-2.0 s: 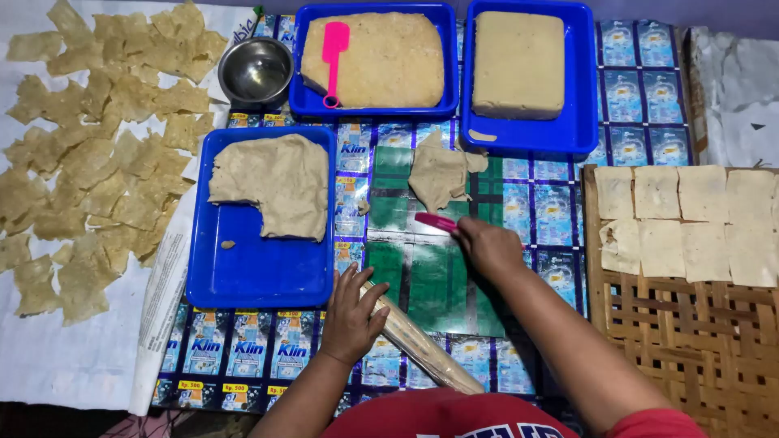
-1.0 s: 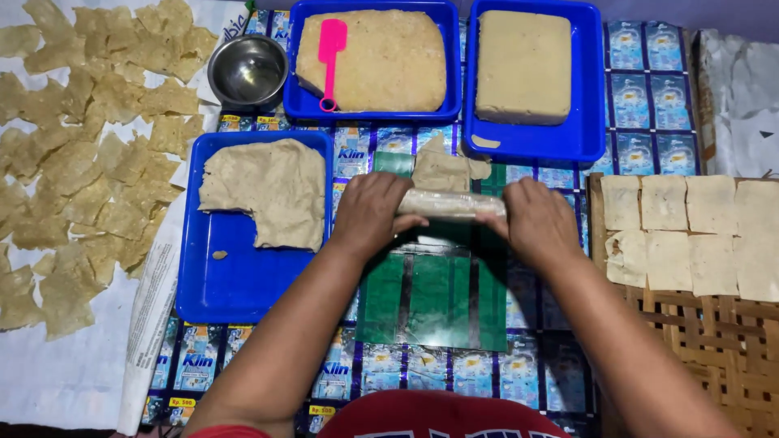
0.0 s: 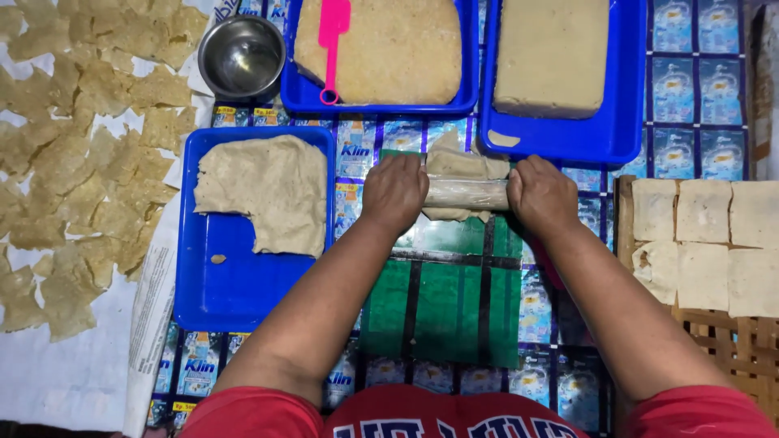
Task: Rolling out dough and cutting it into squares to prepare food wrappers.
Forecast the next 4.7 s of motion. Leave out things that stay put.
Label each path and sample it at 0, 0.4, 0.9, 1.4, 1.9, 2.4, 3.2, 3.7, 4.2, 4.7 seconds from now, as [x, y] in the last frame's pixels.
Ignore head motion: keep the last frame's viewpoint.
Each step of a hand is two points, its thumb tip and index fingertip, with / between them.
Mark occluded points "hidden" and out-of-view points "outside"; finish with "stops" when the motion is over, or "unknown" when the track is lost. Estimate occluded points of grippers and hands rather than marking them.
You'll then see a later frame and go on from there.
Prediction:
plastic-wrapped rolling pin: [465, 193] [460, 236] [494, 256] [462, 182] [456, 195] [447, 212] [483, 256] [490, 206] [457, 203] [456, 215]
flattened sheet of dough: [458, 180] [464, 185] [461, 186] [459, 179] [452, 181] [450, 183] [455, 190] [471, 196] [460, 188] [465, 184]
left hand: [426, 168]/[418, 171] [445, 171]/[453, 158] [505, 184]/[516, 145] [405, 151]/[409, 108] [400, 156]/[398, 113] [406, 196]/[403, 163] [519, 192]/[534, 156] [465, 150]/[464, 111] [420, 158]/[411, 116] [425, 187]/[417, 154]
right hand: [511, 174]/[522, 183] [469, 285]/[503, 271] [493, 310]/[524, 293] [507, 211]/[518, 178] [485, 145]/[504, 98] [475, 197]/[478, 159] [469, 307]/[506, 278] [535, 243]/[541, 208] [490, 154]/[505, 117] [485, 235]/[484, 200]

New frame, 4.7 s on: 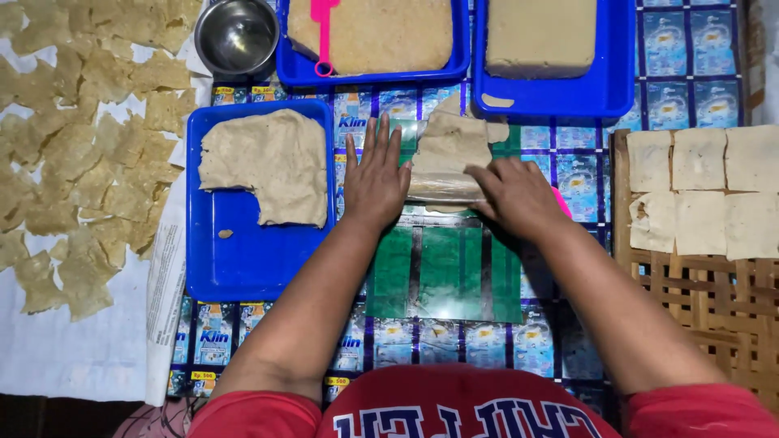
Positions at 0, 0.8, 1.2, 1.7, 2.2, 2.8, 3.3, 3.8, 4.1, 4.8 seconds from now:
plastic-wrapped rolling pin: [443, 187] [501, 243] [441, 164] [425, 185] [420, 212] [469, 246] [473, 193] [439, 196] [433, 217] [429, 214]
flattened sheet of dough: [452, 156] [450, 169] [448, 158] [435, 156] [439, 161] [453, 166] [467, 175] [441, 165] stops
left hand: [409, 161]/[399, 129] [539, 172]/[542, 134] [401, 130]/[394, 94] [384, 162]/[375, 132] [385, 223]/[376, 189] [494, 181]/[501, 145] [476, 142]/[472, 107] [397, 177]/[387, 145] [397, 218]/[388, 183] [424, 227]/[420, 186]
right hand: [474, 206]/[471, 170] [496, 301]/[521, 269] [480, 190]/[469, 149] [451, 160]/[456, 122] [448, 220]/[457, 177] [489, 278]/[504, 253] [524, 227]/[527, 191] [470, 165]/[474, 132] [462, 215]/[475, 175] [465, 259]/[468, 210]

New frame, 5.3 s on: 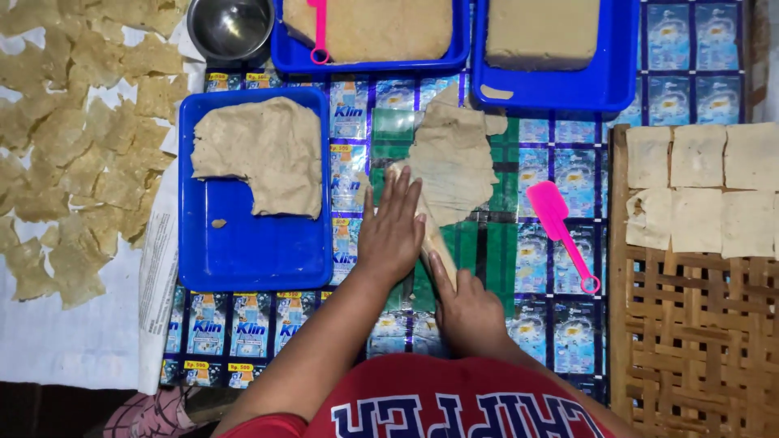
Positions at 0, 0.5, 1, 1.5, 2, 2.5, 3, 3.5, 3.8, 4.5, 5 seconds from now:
plastic-wrapped rolling pin: [428, 237] [450, 172] [443, 196] [440, 198] [445, 151] [457, 199] [498, 225] [493, 206] [475, 228] [447, 200] [448, 154]
left hand: [421, 215]/[418, 180] [409, 152]/[401, 131] [404, 186]/[396, 151] [411, 190]/[402, 157] [405, 102]/[388, 62] [434, 161]/[423, 126] [527, 160]/[536, 123] [505, 125]/[505, 96] [421, 136]/[416, 113] [418, 176]/[412, 158] [413, 92]/[393, 55]
right hand: [440, 296]/[435, 252] [477, 183]/[479, 142] [477, 176]/[482, 141] [472, 191]/[492, 156] [480, 91]/[498, 50] [481, 246]/[499, 211] [511, 270]/[534, 248] [496, 267]/[523, 228] [479, 288]/[505, 250] [475, 219]/[471, 181] [478, 94]/[492, 51]

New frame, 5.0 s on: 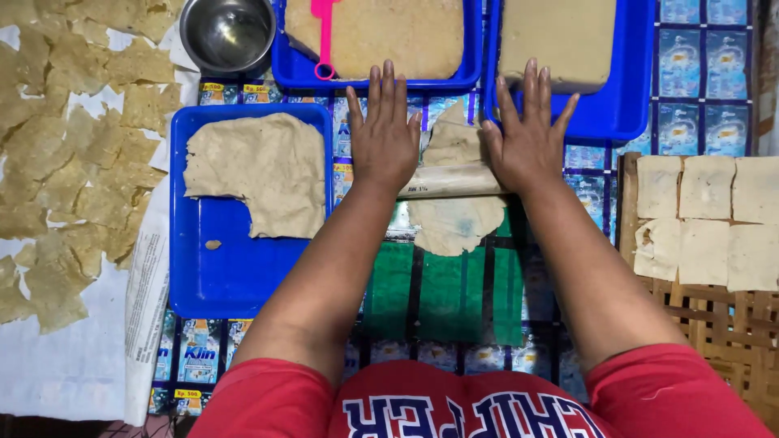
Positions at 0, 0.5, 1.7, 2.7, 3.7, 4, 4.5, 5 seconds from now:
plastic-wrapped rolling pin: [452, 181] [447, 236] [367, 195] [369, 192] [370, 191] [369, 191] [367, 188] [365, 194]
pink plastic spatula: [571, 264] [571, 264] [563, 242] [489, 280] [582, 225] [573, 208] [521, 195] [473, 258]
left hand: [417, 115]/[397, 76] [411, 231]/[397, 195] [387, 263]/[390, 241] stops
right hand: [486, 121]/[501, 77] [477, 248]/[501, 206] [543, 245]/[570, 236] [487, 256]/[501, 249] [547, 213]/[550, 212] [536, 202]/[539, 206] [485, 196]/[480, 194] [453, 247]/[465, 242]

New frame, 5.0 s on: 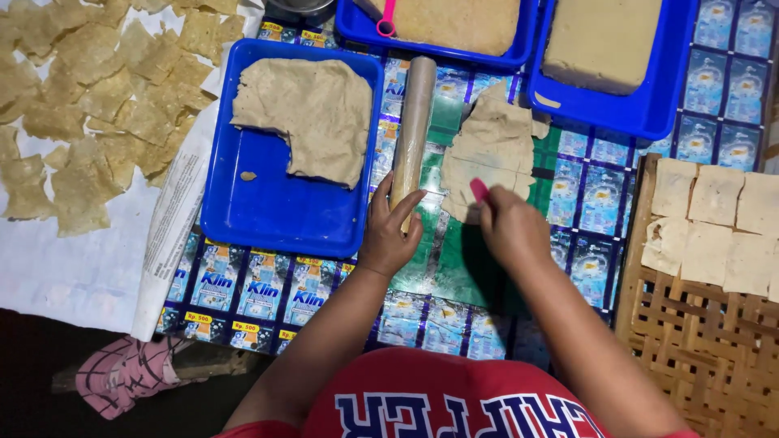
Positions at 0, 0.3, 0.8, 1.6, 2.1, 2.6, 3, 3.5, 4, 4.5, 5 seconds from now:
pink plastic spatula: [498, 221] [465, 285] [451, 253] [609, 225] [569, 220] [518, 206] [563, 229] [568, 231] [580, 170] [555, 235] [497, 217]
right hand: [481, 208]/[491, 207] [461, 256]/[472, 256] [453, 221]/[463, 221] [574, 206]/[574, 203] [538, 211]/[526, 206] [479, 198]/[473, 197] [555, 231]/[560, 215] [536, 212]/[534, 200] [553, 153]/[570, 158] [519, 225]/[532, 233] [465, 213]/[475, 215]

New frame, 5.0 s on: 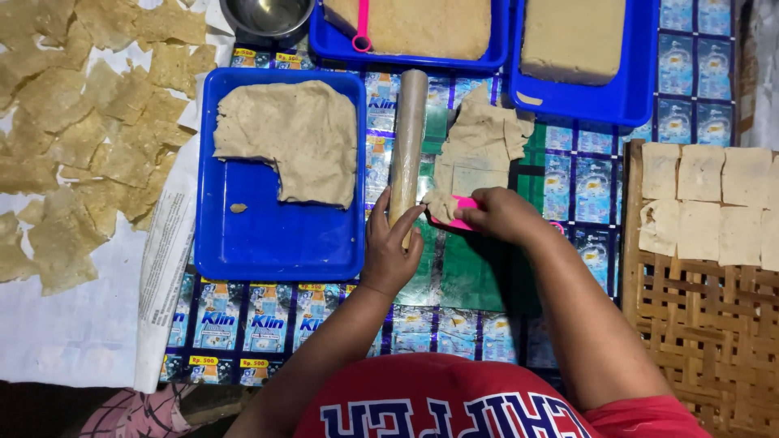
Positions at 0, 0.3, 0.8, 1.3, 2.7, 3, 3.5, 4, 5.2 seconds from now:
plastic-wrapped rolling pin: [408, 151] [404, 151] [404, 154] [432, 157] stops
pink plastic spatula: [493, 219] [522, 130] [532, 213] [516, 227] [535, 219] [554, 234] stops
square dough wrapper: [480, 183] [480, 183] [480, 183] [491, 185] [507, 203] [564, 225] [768, 285] outside outside
left hand: [415, 228]/[425, 208] [413, 227]/[422, 204] [431, 231]/[418, 196] [495, 177]/[499, 170] [525, 194]/[529, 186] [554, 197]/[557, 189] [755, 248]/[753, 242] outside outside
right hand: [464, 219]/[473, 220] [502, 128]/[505, 103] [524, 208]/[523, 217] [514, 219]/[511, 233] [535, 197]/[499, 191] [609, 230]/[582, 224] outside outside outside

